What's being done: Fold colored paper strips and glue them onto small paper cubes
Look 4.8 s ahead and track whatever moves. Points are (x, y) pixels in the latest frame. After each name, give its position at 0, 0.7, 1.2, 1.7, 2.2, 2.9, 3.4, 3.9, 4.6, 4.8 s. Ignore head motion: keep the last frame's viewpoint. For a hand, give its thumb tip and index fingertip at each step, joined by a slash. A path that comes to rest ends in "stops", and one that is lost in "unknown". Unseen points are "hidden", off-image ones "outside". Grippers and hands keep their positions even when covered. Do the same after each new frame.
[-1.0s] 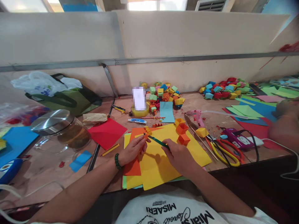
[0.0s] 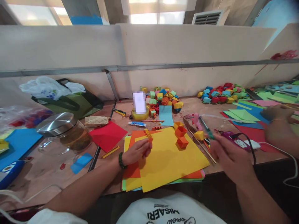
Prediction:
green craft knife: (161, 141) (169, 139) hidden hidden hidden hidden hidden hidden (172, 135) (172, 135)
orange paper strip: (150, 141) (144, 138) (147, 144) (145, 136) (148, 135) (146, 135) (147, 135) (146, 131) (143, 138) (143, 137)
left hand: (149, 142)/(149, 149) (146, 139)/(148, 141) (149, 145)/(150, 149) (141, 135)/(141, 141) (142, 133)/(142, 129) (148, 135)/(147, 138) (148, 137)/(147, 141) (141, 128)/(140, 129) (142, 130)/(144, 133) (144, 131)/(145, 135)

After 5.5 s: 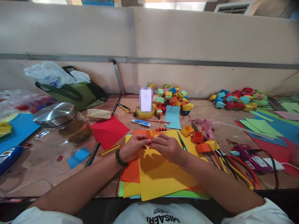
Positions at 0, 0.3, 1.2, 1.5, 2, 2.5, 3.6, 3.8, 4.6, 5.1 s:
orange paper strip: (149, 136) (148, 136) (150, 137) (149, 137) (150, 138) (152, 140) (151, 141) (151, 141) (154, 147) (155, 147)
left hand: (154, 141)/(150, 143) (153, 139)/(149, 142) (153, 141)/(151, 140) (153, 140)/(150, 140) (154, 140)/(151, 143) (154, 139)/(152, 146) (153, 141)/(152, 143) (156, 143)/(153, 147) (158, 149)/(154, 153) (159, 149)/(153, 153)
right hand: (153, 146)/(147, 148) (152, 144)/(149, 146) (149, 144)/(150, 140) (152, 143)/(149, 145) (148, 142)/(151, 145) (147, 144)/(155, 145) (148, 149)/(152, 150) (155, 132)/(158, 131) (148, 107)/(150, 98) (148, 105)/(149, 97)

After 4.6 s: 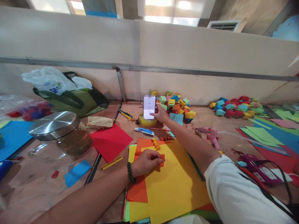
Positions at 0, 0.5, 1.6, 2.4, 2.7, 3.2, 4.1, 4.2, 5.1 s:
right hand: (151, 114)/(153, 105) (151, 113)/(152, 104) (153, 103)/(153, 106) (154, 99)/(156, 106) (154, 99)/(156, 107) (153, 100)/(156, 107) (154, 99)/(155, 106) (154, 99)/(155, 107) (151, 102)/(155, 107)

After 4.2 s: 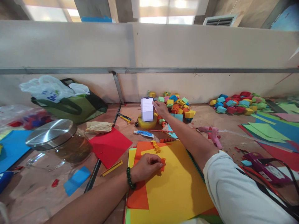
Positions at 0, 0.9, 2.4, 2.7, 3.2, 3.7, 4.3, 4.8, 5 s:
orange paper strip: (163, 164) (163, 163) (153, 148) (157, 151) (158, 153) stops
left hand: (168, 166)/(161, 170) (167, 166)/(162, 171) (157, 149)/(156, 152) (159, 152)/(157, 153) (161, 154)/(158, 157) (161, 155)/(159, 154) (161, 154)/(158, 156) (164, 157)/(158, 161) (164, 157)/(159, 159)
right hand: (152, 101)/(154, 108) (149, 104)/(154, 108) (152, 128)/(153, 130) (155, 158)/(159, 160) (157, 159)/(161, 157) (159, 160)/(160, 154) (159, 160)/(160, 162) (161, 160)/(158, 161) (162, 159)/(160, 160)

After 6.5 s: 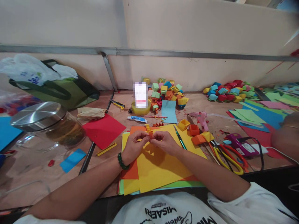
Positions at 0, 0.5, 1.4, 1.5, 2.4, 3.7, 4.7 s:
left hand: (153, 137)/(149, 137) (153, 136)/(148, 137) (153, 137)/(148, 138) (153, 136)/(149, 138) (153, 135)/(148, 139) (156, 140)/(154, 143) (154, 138)/(154, 140)

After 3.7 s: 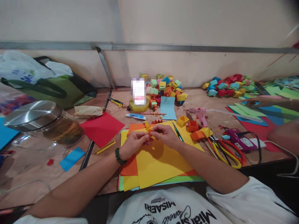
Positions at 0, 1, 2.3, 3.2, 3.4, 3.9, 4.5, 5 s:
orange paper strip: (149, 134) (148, 137) (149, 134) (149, 137) (149, 141) (148, 139) (150, 134) (149, 133)
left hand: (154, 137)/(153, 140) (152, 135)/(152, 137) (150, 135)/(151, 137) (150, 137)/(146, 143) (149, 139)/(145, 144) (147, 137)/(145, 143) (152, 134)/(152, 138) (153, 134)/(153, 139)
right hand: (149, 133)/(150, 134) (150, 138)/(146, 138) (150, 133)/(151, 134) (151, 137)/(152, 140) (150, 141)/(154, 144) (146, 139)/(149, 143) (150, 134)/(151, 137) (154, 133)/(147, 132)

